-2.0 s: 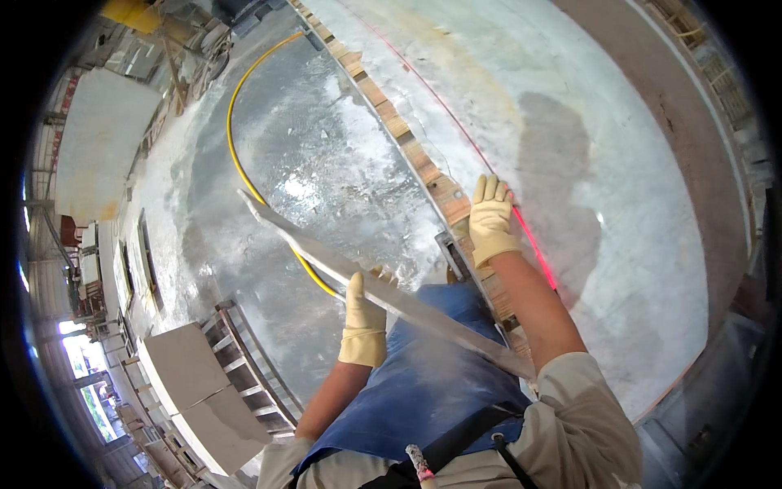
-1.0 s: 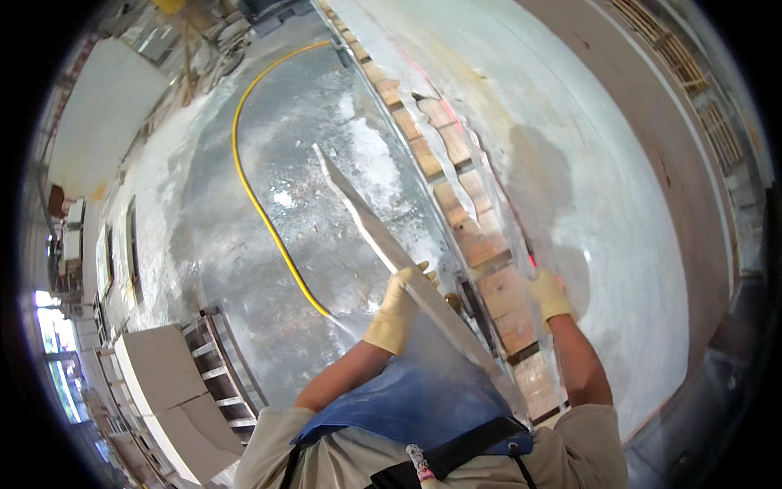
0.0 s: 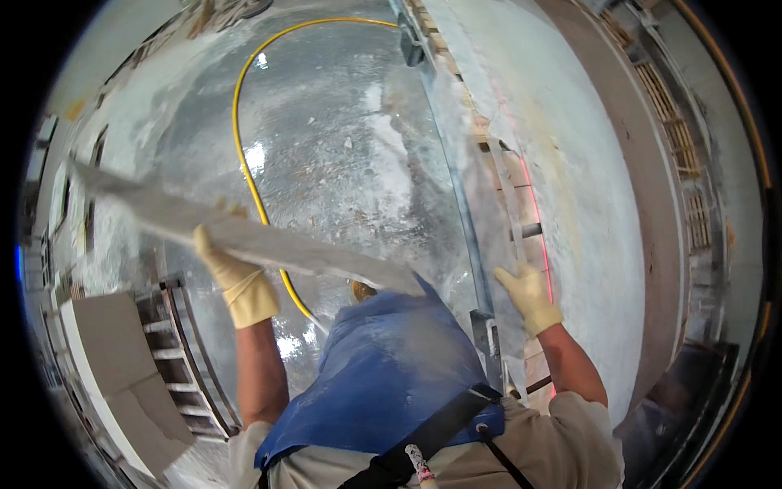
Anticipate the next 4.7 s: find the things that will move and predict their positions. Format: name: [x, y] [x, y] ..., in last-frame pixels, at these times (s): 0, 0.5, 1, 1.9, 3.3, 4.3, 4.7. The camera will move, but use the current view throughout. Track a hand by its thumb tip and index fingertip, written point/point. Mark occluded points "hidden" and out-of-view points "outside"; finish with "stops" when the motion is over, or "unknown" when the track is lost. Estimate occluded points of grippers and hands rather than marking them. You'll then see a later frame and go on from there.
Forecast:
long white marble strip, pointed tip: [238, 237] [123, 194] [128, 162] [151, 149] [93, 123] [66, 124] [69, 118]
long gray marble strip, jagged edge: [491, 226] [392, 154] [323, 102] [231, 66] [147, 64] [114, 68] [114, 70]
left hand: [203, 229]/[221, 203] [105, 186]/[110, 178] [144, 163]/[130, 175] [154, 138]/[162, 152] [94, 116]/[94, 126] [70, 116]/[70, 122] [73, 110]/[71, 119]
right hand: [498, 271]/[501, 270] [405, 185]/[414, 188] [344, 123]/[355, 122] [250, 61]/[260, 57] [151, 58]/[156, 55] [114, 65]/[118, 62] [116, 65]/[120, 62]

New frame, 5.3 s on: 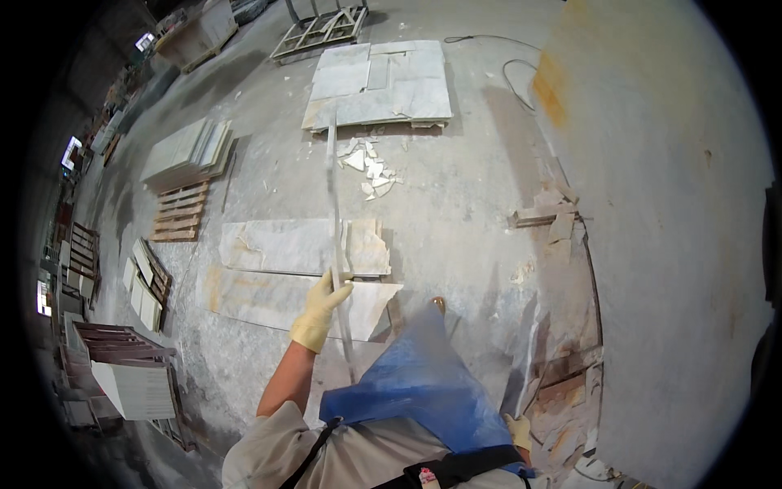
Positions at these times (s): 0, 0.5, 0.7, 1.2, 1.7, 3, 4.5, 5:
long white marble strip, pointed tip: [336, 251] [377, 134] [388, 118] [411, 86] [424, 46] [414, 11] [409, 19] [408, 29]
long gray marble strip, jagged edge: [519, 379] [544, 271] [549, 224] [547, 124] [530, 67] [444, 0] [439, 5] [440, 13]
left hand: [350, 289]/[348, 277] [393, 148]/[384, 146] [406, 130]/[392, 127] [432, 97]/[416, 101] [441, 49]/[426, 56] [428, 8]/[420, 14] [410, 17]/[412, 22] [404, 27]/[409, 33]
right hand: [507, 414]/[512, 416] [545, 311]/[552, 313] [557, 258]/[562, 260] [558, 138]/[559, 142] [540, 72]/[542, 76] outside/[448, 2] [451, 0]/[452, 2] [450, 8]/[453, 11]

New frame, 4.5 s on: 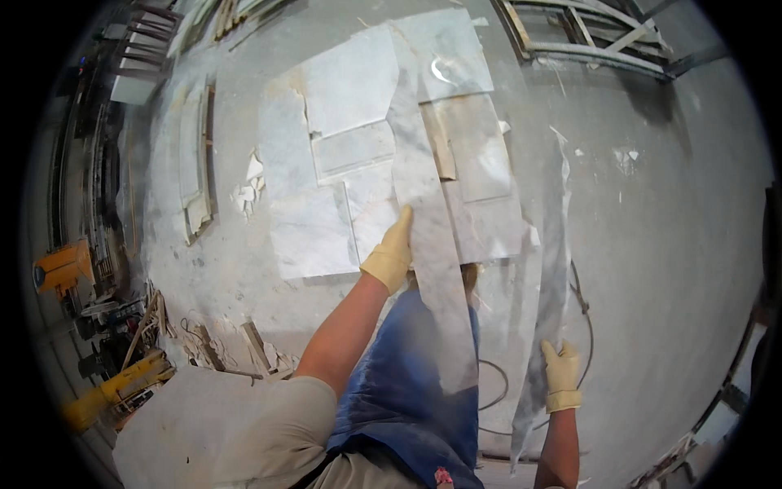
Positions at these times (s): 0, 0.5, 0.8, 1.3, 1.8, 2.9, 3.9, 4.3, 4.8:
long white marble strip, pointed tip: [423, 202] [419, 202] [387, 228] [394, 223] [396, 210] [503, 188] [412, 232] [433, 199] [443, 189]
long gray marble strip, jagged edge: [552, 293] [530, 287] [517, 255] [438, 198] [438, 290] [492, 389] [568, 367] [524, 289] [514, 258]
left hand: [408, 208]/[423, 210] [401, 187]/[415, 200] [364, 193]/[381, 199] [354, 217]/[356, 213] [388, 219]/[407, 207] [488, 317]/[509, 316] [410, 234]/[434, 239] [433, 188]/[448, 198] [441, 178]/[444, 187]
right hand: [546, 343]/[547, 341] [522, 325]/[522, 328] [518, 281]/[522, 285] [447, 225]/[451, 228] [440, 262]/[452, 254] [475, 409]/[486, 395] [557, 404]/[569, 388] [518, 349]/[528, 337] [509, 321]/[513, 314]

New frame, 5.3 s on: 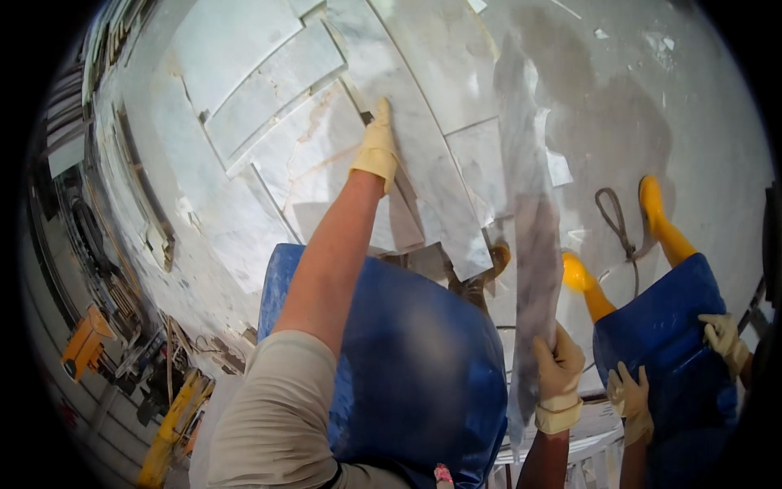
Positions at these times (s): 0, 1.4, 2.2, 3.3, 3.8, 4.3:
long white marble strip, pointed tip: [413, 128] [405, 82] [405, 82] hidden hidden hidden
long gray marble strip, jagged edge: [536, 238] [439, 202] outside outside outside outside
left hand: [383, 99]/[400, 114] [443, 276]/[468, 263] [128, 372]/[148, 281] unknown
right hand: [540, 341]/[549, 319] [471, 378]/[480, 350] outside outside/[497, 483] outside outside/[466, 484]

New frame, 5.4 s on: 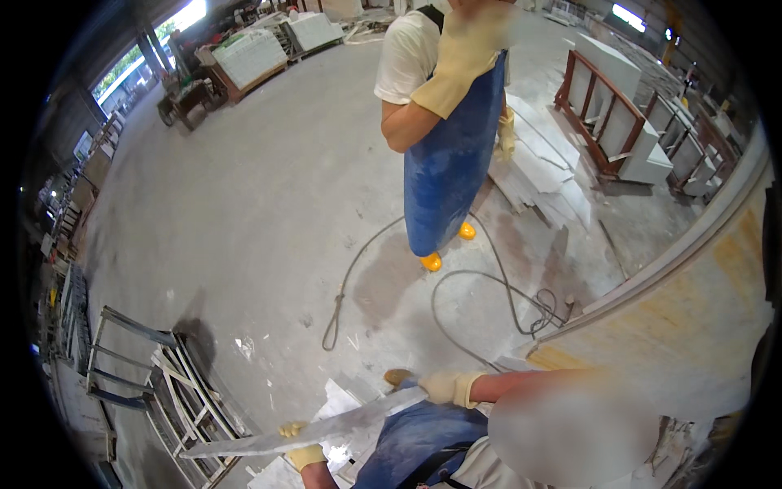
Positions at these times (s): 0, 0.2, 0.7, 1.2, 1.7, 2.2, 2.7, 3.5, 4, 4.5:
long gray marble strip, jagged edge: [315, 432] [319, 436] [314, 435] [329, 446] [334, 444] [355, 437] [369, 405] [364, 375] [360, 379] [359, 388]
left hand: [278, 430]/[284, 432] [286, 437]/[290, 439] [287, 432]/[292, 436] [283, 442]/[286, 444] [310, 442]/[308, 444] [314, 425]/[310, 426] [324, 401]/[318, 399] [330, 373]/[322, 367] [316, 380]/[306, 373] [307, 392]/[296, 383]
right hand: [425, 397]/[424, 389] [432, 398]/[429, 391] [417, 384]/[415, 375] [408, 393]/[403, 384] [433, 398]/[430, 391] [447, 399]/[445, 393] [456, 374]/[453, 369] [451, 342]/[448, 336] [432, 340]/[432, 334] [422, 348]/[418, 342]

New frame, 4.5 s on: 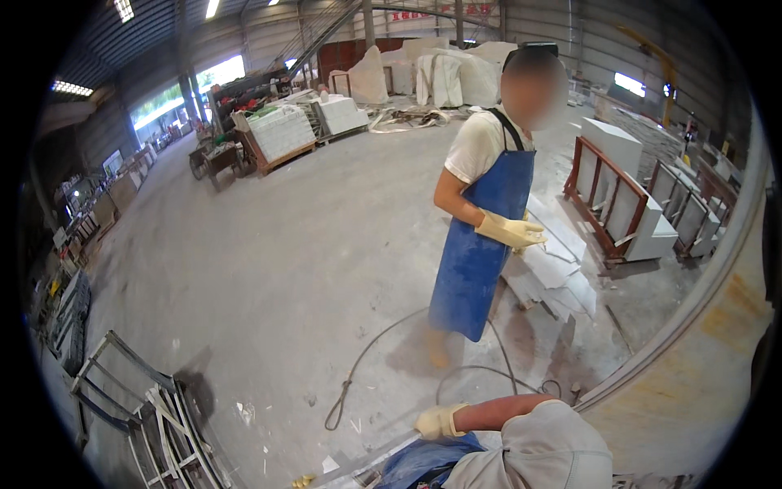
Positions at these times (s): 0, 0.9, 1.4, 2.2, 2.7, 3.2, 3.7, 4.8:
long gray marble strip, jagged edge: [360, 466] [352, 395] [225, 456] outside outside outside outside outside
left hand: [310, 463]/[300, 454] [283, 415]/[271, 402] [225, 440]/[224, 437] outside/[189, 486] [211, 487]/outside outside outside outside
right hand: [424, 435]/[421, 430] [368, 388]/[367, 386] [319, 384]/[307, 382] [229, 392]/[234, 384] [193, 391]/[196, 392] [186, 419]/[191, 420] [175, 420]/[180, 426] outside

